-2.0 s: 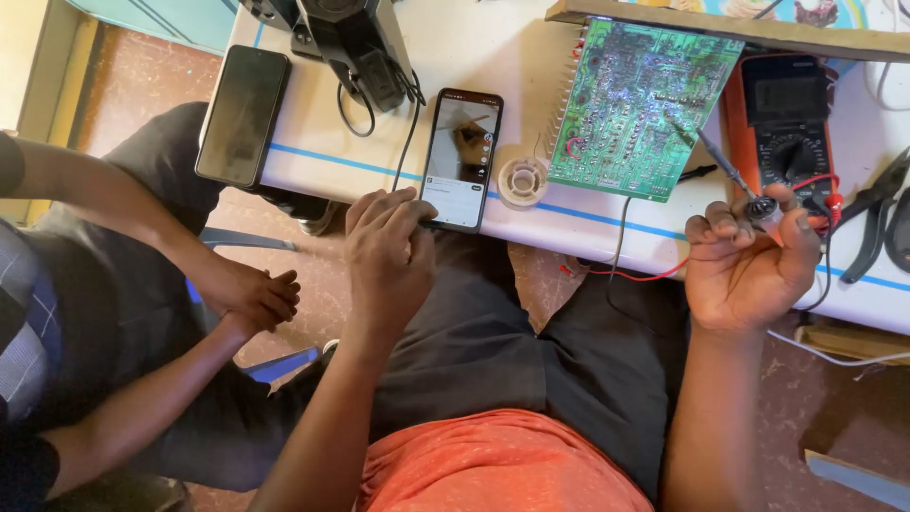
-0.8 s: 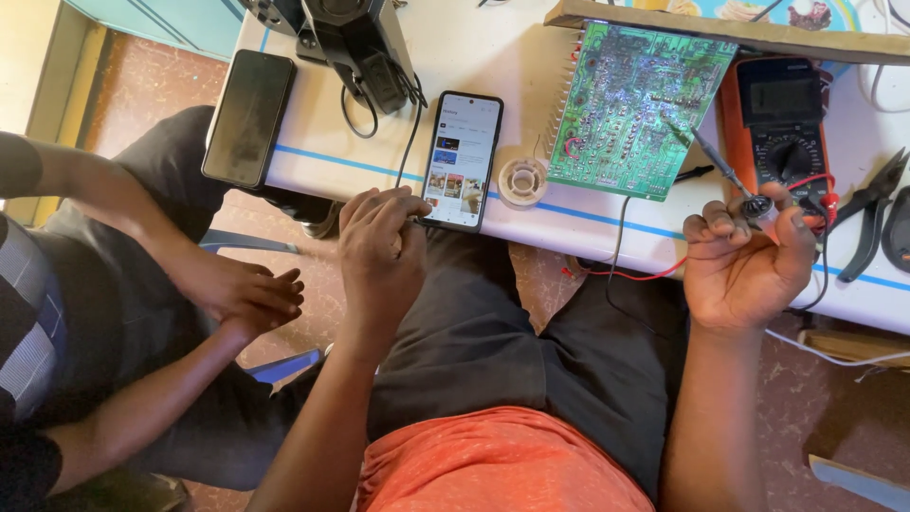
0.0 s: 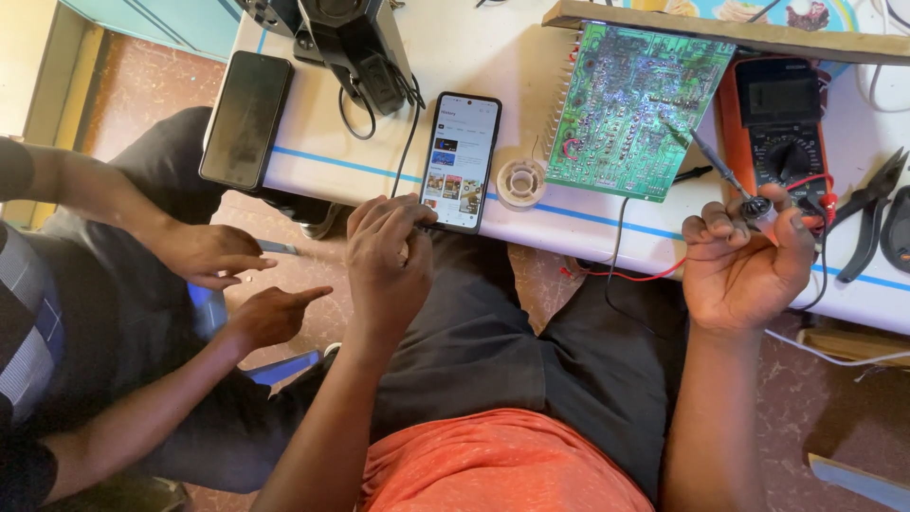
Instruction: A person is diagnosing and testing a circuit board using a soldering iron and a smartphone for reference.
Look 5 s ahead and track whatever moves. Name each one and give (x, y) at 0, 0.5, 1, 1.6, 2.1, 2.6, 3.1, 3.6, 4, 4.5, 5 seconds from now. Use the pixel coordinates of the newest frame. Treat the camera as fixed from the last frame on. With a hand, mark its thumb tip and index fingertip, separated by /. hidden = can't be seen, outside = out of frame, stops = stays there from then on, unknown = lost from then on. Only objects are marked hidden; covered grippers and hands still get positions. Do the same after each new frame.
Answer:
left hand: (412, 231)/(430, 220) (410, 229)/(432, 215) (437, 176)/(451, 152) (414, 196)/(428, 171) (425, 204)/(438, 180) (431, 205)/(443, 178) (427, 206)/(441, 180) (422, 202)/(444, 178) (436, 204)/(456, 176) (411, 214)/(416, 180) (427, 221)/(411, 169)

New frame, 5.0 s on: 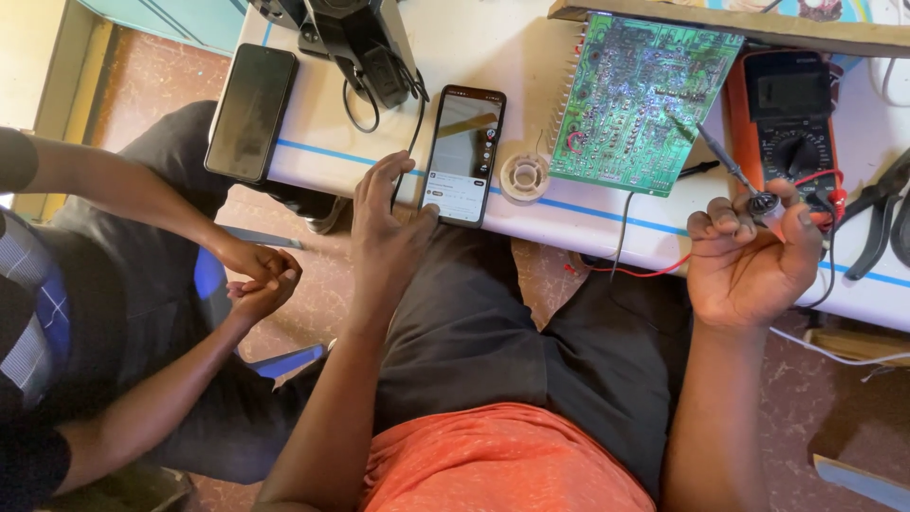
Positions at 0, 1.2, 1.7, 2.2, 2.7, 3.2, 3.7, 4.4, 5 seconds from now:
left hand: (429, 214)/(413, 162) (416, 205)/(415, 167) (433, 168)/(453, 141) (405, 186)/(419, 170) (411, 228)/(431, 220) (411, 227)/(428, 218) (408, 224)/(427, 213) (448, 230)/(472, 217) (420, 205)/(441, 193)

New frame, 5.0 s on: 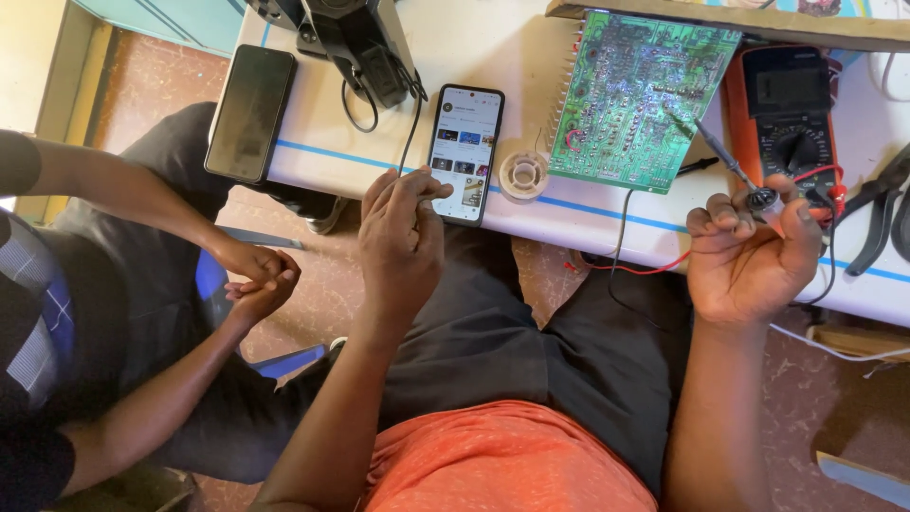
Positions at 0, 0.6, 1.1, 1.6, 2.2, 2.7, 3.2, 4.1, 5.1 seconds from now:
left hand: (419, 203)/(439, 191) (439, 220)/(461, 212) (433, 210)/(455, 198) (449, 225)/(474, 214) (440, 212)/(468, 191) (439, 209)/(464, 190) (447, 228)/(470, 216) (428, 213)/(452, 195) (445, 231)/(469, 215)

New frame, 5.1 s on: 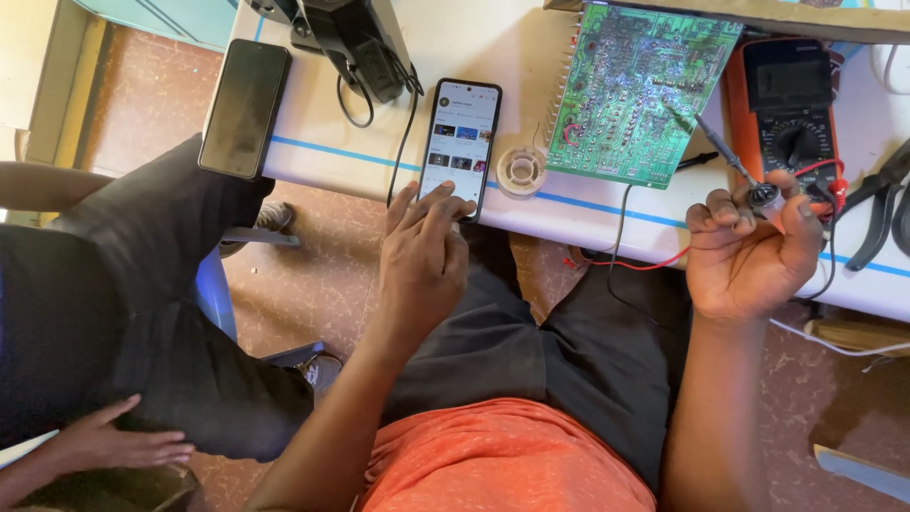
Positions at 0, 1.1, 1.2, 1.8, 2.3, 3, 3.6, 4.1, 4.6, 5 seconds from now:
left hand: (443, 228)/(467, 211) (406, 210)/(430, 193) (410, 215)/(434, 199) (414, 218)/(431, 193) (423, 217)/(440, 190) (419, 200)/(441, 194) (418, 175)/(431, 137) (389, 177)/(406, 146) (391, 195)/(417, 182) (397, 201)/(419, 182)

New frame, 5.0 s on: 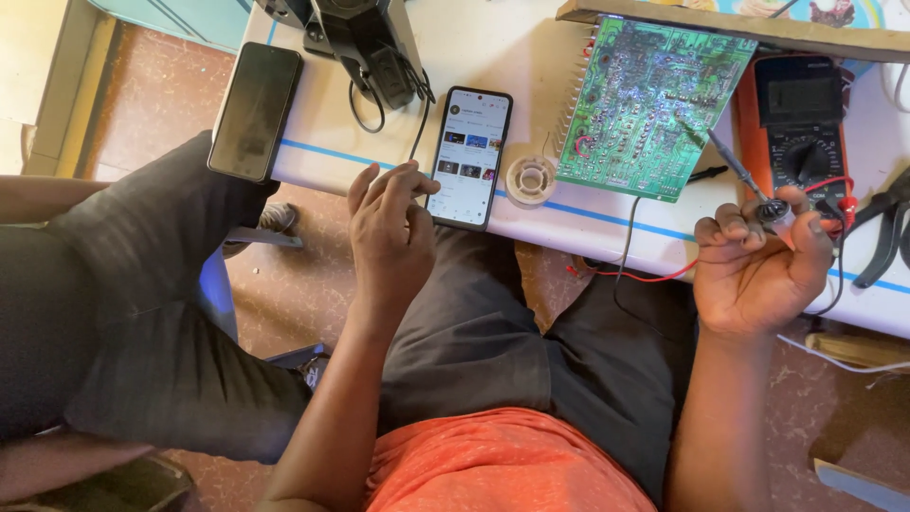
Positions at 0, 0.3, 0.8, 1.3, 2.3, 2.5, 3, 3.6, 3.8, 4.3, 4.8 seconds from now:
left hand: (406, 209)/(429, 191) (395, 213)/(423, 191) (432, 171)/(446, 148) (436, 146)/(452, 120) (437, 189)/(450, 156) (443, 192)/(450, 156) (448, 186)/(452, 149) (521, 112)/(475, 83) (514, 117)/(478, 90) (514, 129)/(489, 106) (516, 128)/(493, 106)

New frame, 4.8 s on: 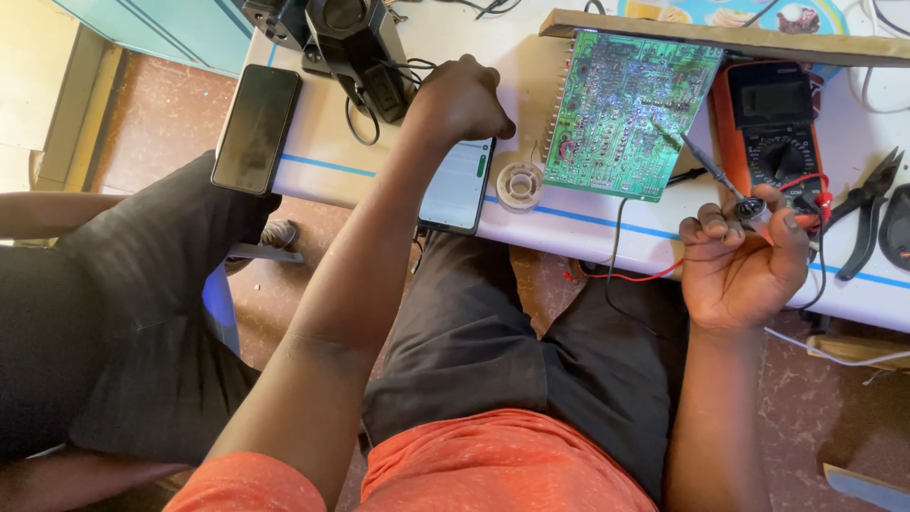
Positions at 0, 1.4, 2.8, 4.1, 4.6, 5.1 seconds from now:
left hand: (503, 137)/(482, 117) (358, 83)/outside (380, 78)/(311, 10) (380, 81)/(319, 11) stops

